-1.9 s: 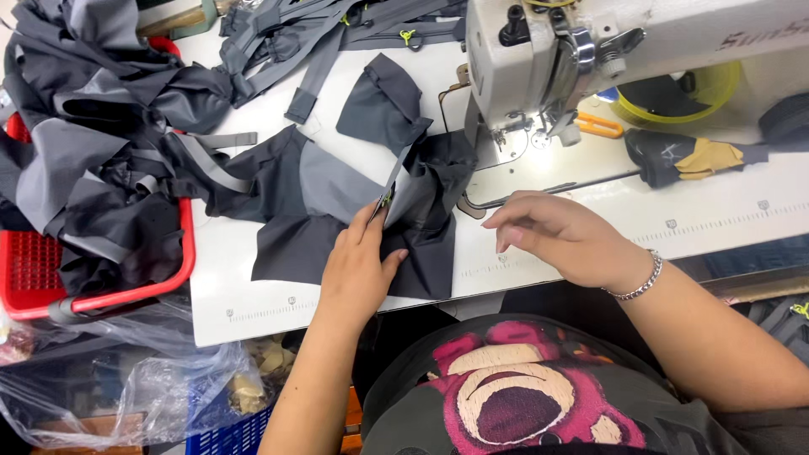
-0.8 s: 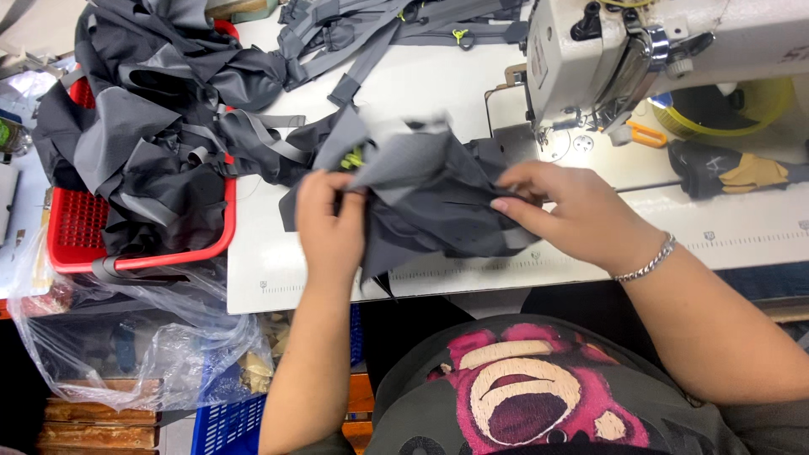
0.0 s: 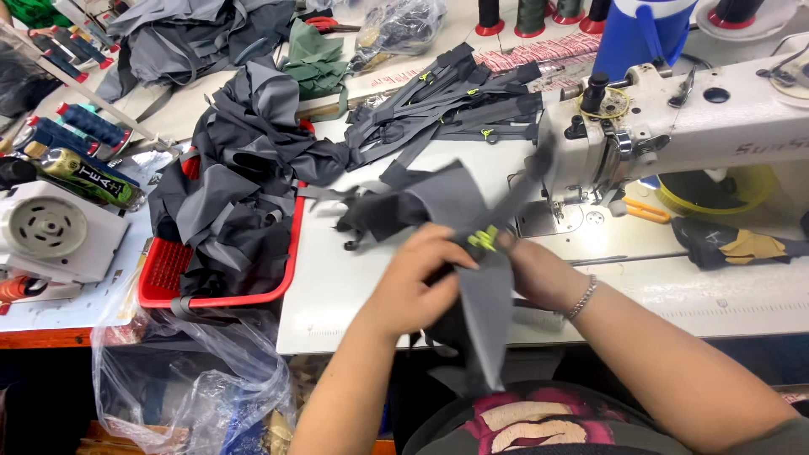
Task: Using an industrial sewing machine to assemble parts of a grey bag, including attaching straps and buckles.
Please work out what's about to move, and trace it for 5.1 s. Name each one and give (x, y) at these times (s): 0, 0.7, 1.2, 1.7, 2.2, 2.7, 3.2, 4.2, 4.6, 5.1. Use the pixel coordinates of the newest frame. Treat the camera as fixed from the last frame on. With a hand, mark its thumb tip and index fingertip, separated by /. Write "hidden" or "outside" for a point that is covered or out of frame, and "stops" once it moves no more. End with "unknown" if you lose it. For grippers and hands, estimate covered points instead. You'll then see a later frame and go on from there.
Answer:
black and grey fabric bag panel with straps: (442, 240) (445, 196) (439, 253) (477, 251) (488, 260) (496, 251) (508, 243) (426, 238) (444, 237) (441, 230)
grey zipper strip with neon yellow pull: (487, 234) (387, 225) (391, 264) (432, 265) (427, 230) (450, 215) (476, 183) (469, 196) (379, 238) (380, 200)
left hand: (453, 277)/(466, 261) (380, 253)/(376, 249) (386, 288)/(391, 273) (464, 290)/(442, 258) (462, 244)/(432, 220) (478, 247)/(463, 214) (497, 216)/(494, 189) (483, 233)/(488, 203) (409, 267)/(395, 238) (390, 220)/(396, 200)
right hand: (494, 225)/(460, 256) (495, 147)/(487, 106) (487, 215)/(482, 204) (524, 234)/(529, 228) (513, 296)/(512, 272) (458, 306)/(453, 259) (435, 346)/(432, 332) (484, 289)/(471, 277) (512, 280)/(512, 271) (509, 304)/(502, 267)

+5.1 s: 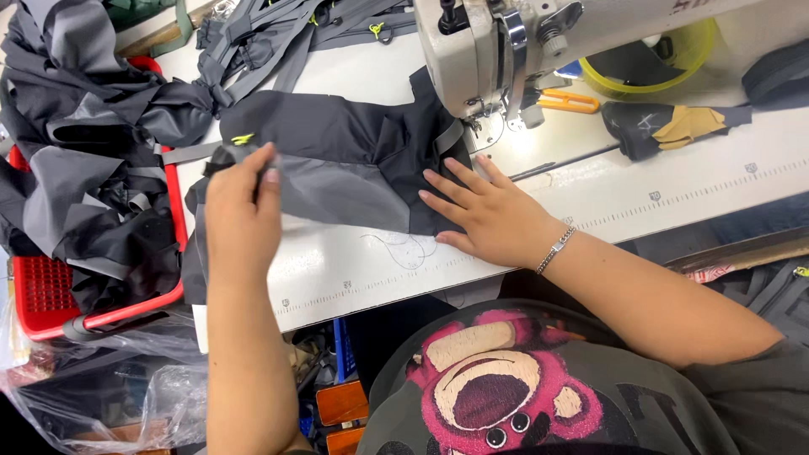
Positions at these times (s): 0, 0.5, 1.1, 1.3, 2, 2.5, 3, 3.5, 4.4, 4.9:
black and grey fabric bag panel with straps: (341, 171) (327, 185) (349, 227) (352, 228) (357, 236) (354, 241) stops
grey zipper strip with neon yellow pull: (247, 152) (411, 110) (358, 109) (420, 136) (389, 146) (401, 148) (418, 145) (402, 134) (398, 140) (382, 132)
left hand: (271, 175)/(270, 147) (429, 144)/(421, 135) (395, 145)/(370, 111) (443, 159)/(421, 143) (417, 166)/(396, 146) (438, 174)/(406, 145) (426, 172)/(421, 143) (420, 160)/(409, 136) (410, 164)/(401, 138) (382, 158)/(387, 130)
right hand: (437, 239)/(425, 197) (448, 252)/(433, 211) (460, 279)/(452, 263) (479, 249)/(474, 245) (467, 181)/(454, 167) (470, 224)/(464, 181) (476, 200)/(464, 164) (489, 201)/(458, 167) (467, 210)/(466, 167) (463, 215)/(440, 174)

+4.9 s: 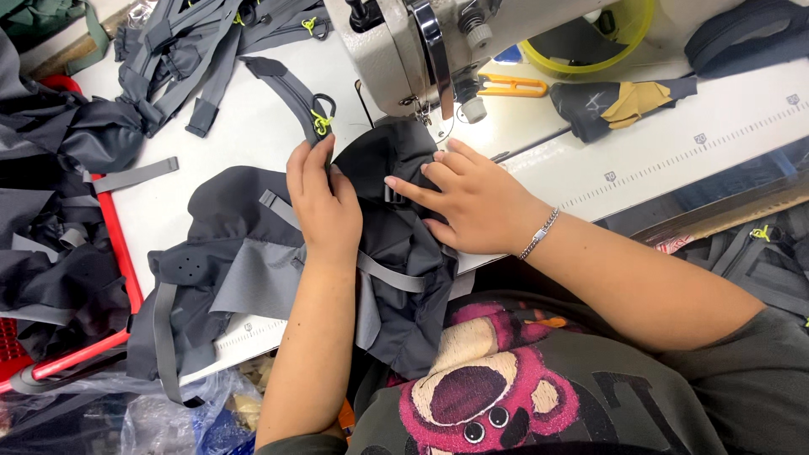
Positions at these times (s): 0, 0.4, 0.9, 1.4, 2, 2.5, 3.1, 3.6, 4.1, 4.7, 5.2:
grey zipper strip with neon yellow pull: (322, 142) (387, 138) (400, 133) (399, 135) (428, 180) (379, 185) (378, 193) (401, 174) (423, 180) (417, 183) (418, 192)
left hand: (327, 168)/(327, 139) (401, 164)/(389, 137) (415, 158)/(407, 126) (415, 144)/(400, 123) (406, 180)/(395, 174) (345, 143)/(355, 148) (335, 137)/(348, 136) (420, 179)/(416, 152) (413, 188)/(433, 173) (401, 180)/(396, 178) (406, 184)/(384, 186)
right hand: (418, 220)/(389, 181) (429, 233)/(420, 200) (425, 197)/(427, 158) (434, 168)/(434, 148) (436, 162)/(425, 167) (438, 228)/(451, 242) (430, 236)/(421, 216) (405, 213)/(400, 167) (428, 194)/(413, 143) (449, 201)/(408, 168) (457, 212)/(410, 169)

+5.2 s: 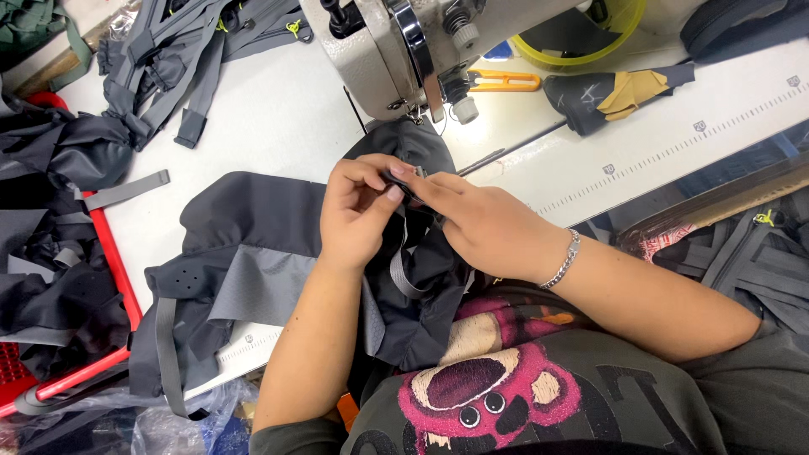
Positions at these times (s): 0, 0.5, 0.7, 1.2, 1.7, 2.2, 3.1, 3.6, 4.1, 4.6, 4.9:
grey zipper strip with neon yellow pull: (411, 196) (418, 195) (417, 199) (422, 195) (432, 219) (430, 212) (433, 211) (430, 208) (433, 204) stops
left hand: (399, 188)/(377, 192) (405, 183)/(375, 170) (409, 184)/(376, 167) (409, 182)/(406, 167) (381, 173)/(377, 172) (423, 144)/(415, 144) (406, 150)/(405, 157) (404, 137)/(407, 158) (405, 130)/(411, 158) (405, 129)/(404, 141) (397, 128)/(400, 137)
right hand: (452, 215)/(401, 173) (427, 188)/(425, 186) (426, 183)/(422, 187) (433, 177)/(431, 186) (434, 194)/(427, 175) (428, 233)/(400, 201) (436, 196)/(447, 192) (437, 192)/(450, 192) (436, 150)/(431, 136) (436, 155)/(433, 140) (440, 157)/(436, 142)

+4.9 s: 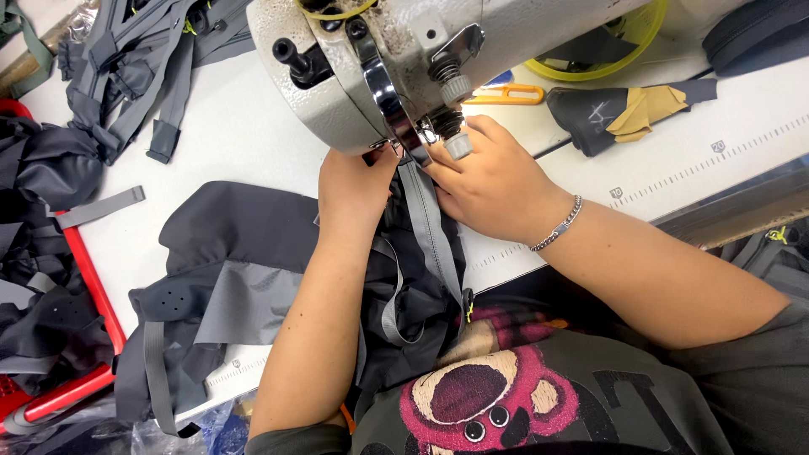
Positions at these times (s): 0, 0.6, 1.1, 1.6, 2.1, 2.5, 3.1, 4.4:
black and grey fabric bag panel with straps: (291, 278) (296, 281) (306, 285) (308, 287) (303, 280) (296, 277) (297, 285) (293, 286)
grey zipper strip with neon yellow pull: (429, 230) (426, 228) (429, 241) (444, 250) (447, 245) (447, 238) (441, 233) (443, 248)
small black fabric piece: (587, 51) (587, 51) (587, 51) (587, 51) (587, 51) (587, 51) hidden (436, 203)
left hand: (384, 148)/(388, 158) (392, 154)/(386, 141) (391, 199)/(415, 165) (417, 206)/(437, 184) (412, 215)/(437, 189) (411, 189)/(418, 169) (425, 188)/(413, 159) (408, 177)/(410, 159)
right hand: (432, 180)/(428, 166) (432, 182)/(418, 168) (443, 238)/(441, 214) (463, 259)/(454, 243) (463, 206)/(453, 211) (433, 184)/(430, 173) (558, 30)/(621, 23) (455, 191)/(442, 185)

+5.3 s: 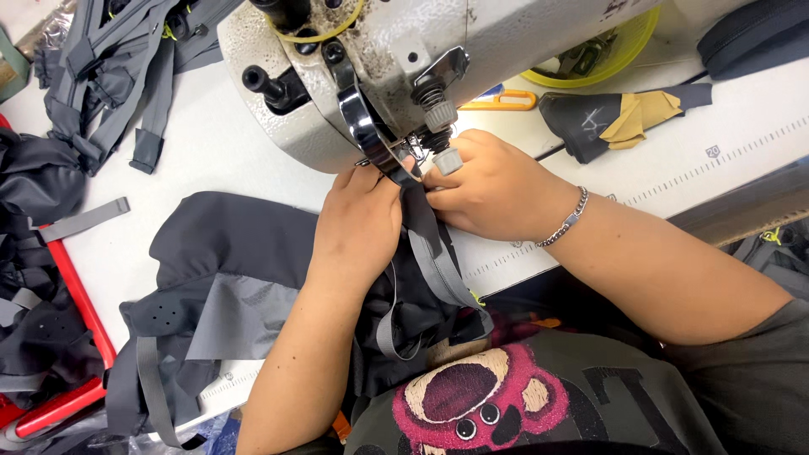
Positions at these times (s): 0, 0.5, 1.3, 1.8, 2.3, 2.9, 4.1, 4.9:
black and grey fabric bag panel with straps: (291, 291) (286, 291) (293, 298) (293, 302) (294, 297) (295, 301) (300, 304) (285, 295)
grey zipper strip with neon yellow pull: (427, 246) (427, 244) (428, 244) (432, 259) (423, 253) (431, 260) (443, 257) (447, 252)
small black fabric piece: (421, 215) (420, 213) (422, 203) (422, 219) (418, 210) (425, 236) (446, 234) (438, 206)
left hand: (394, 183)/(409, 160) (394, 180)/(409, 153) (392, 180)/(404, 155) (398, 223)/(423, 188) (396, 220)/(408, 202) (402, 219)/(420, 205) (411, 227)/(433, 206) (413, 206)/(421, 198)
right hand: (431, 199)/(427, 201) (435, 195)/(429, 197) (436, 192)/(431, 193) (429, 227)/(426, 227) (432, 246)/(424, 227) (456, 283)/(451, 268) (471, 280)/(480, 279) (445, 175)/(424, 168)

